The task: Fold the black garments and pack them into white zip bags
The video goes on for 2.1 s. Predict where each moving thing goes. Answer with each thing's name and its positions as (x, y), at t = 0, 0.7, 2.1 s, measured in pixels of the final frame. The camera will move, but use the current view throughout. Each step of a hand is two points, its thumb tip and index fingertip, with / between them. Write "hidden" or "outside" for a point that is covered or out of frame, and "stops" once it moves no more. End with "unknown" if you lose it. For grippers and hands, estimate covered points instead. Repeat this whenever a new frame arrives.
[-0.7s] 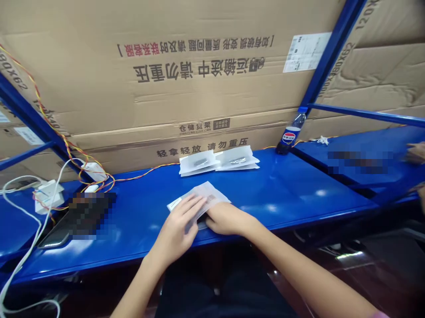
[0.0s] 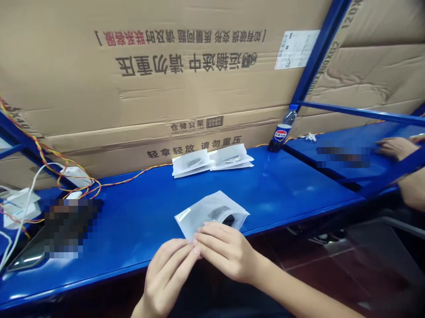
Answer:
white translucent zip bag: (211, 216) (213, 212) (150, 178)
left hand: (186, 257)/(197, 249) (191, 254)/(201, 248) (160, 234)/(160, 221)
right hand: (200, 249)/(194, 252) (221, 246)/(206, 241) (156, 185)/(149, 172)

